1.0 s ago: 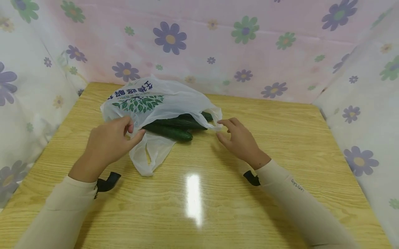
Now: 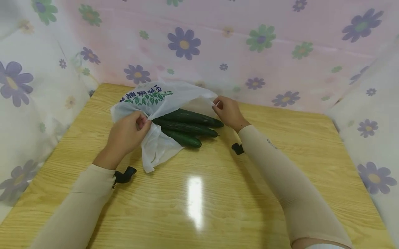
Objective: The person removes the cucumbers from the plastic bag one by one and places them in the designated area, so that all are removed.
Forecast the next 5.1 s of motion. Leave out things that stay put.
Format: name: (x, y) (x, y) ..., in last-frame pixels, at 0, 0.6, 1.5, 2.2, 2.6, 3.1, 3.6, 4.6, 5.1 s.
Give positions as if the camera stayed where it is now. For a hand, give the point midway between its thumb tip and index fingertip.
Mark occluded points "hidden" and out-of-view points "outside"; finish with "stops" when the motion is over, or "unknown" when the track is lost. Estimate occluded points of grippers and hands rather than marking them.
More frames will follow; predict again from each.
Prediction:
dark green cucumber: hidden hidden hidden hidden hidden hidden (176, 114) (189, 120) (196, 123)
right hand: (216, 106) (210, 107) (211, 118) (184, 116) (176, 117) (175, 114) (182, 113) (212, 123) (221, 129)

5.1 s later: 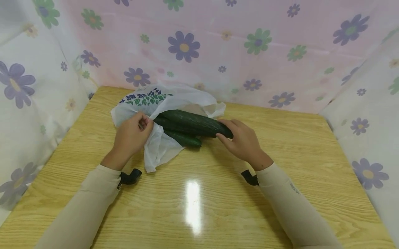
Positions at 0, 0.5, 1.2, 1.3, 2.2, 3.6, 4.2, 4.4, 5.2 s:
dark green cucumber: (196, 123) (208, 125) (240, 129) (242, 127) (260, 130) (267, 135) stops
right hand: (221, 129) (232, 133) (255, 132) (258, 132) (272, 133) (276, 136) stops

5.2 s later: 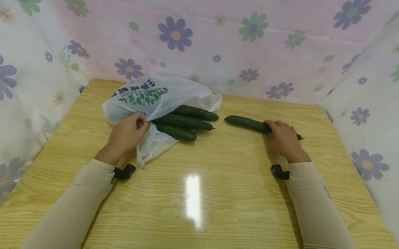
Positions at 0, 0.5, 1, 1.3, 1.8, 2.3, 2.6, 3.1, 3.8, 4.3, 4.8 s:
right hand: (271, 128) (272, 129) (263, 126) (250, 128) (234, 126) (218, 123) (210, 121) (196, 122) (190, 122) stops

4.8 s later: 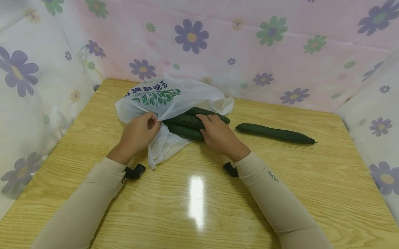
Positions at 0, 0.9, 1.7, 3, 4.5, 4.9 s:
long dark green cucumber: (190, 122) (191, 122) (195, 123) (211, 126) (247, 129) (260, 132)
right hand: (202, 123) (202, 125) (211, 126) (243, 133) (280, 137) (293, 142)

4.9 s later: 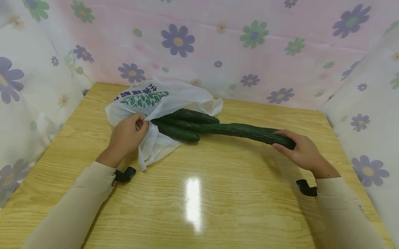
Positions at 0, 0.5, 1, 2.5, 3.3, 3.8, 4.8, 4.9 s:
long dark green cucumber: (247, 131) (257, 138) (264, 140) (268, 140) stops
right hand: (278, 139) (286, 144) (293, 147) (294, 146) (281, 140) (263, 139) (230, 138) (226, 138)

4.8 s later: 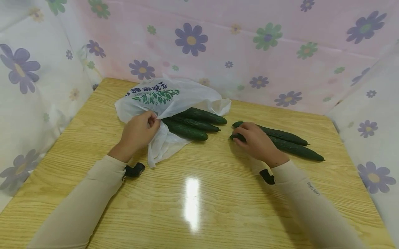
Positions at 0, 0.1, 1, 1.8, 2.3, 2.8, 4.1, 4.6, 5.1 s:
right hand: (238, 138) (234, 138) (198, 136) (196, 140) (197, 141) (198, 140) (205, 135) (199, 139) (206, 136)

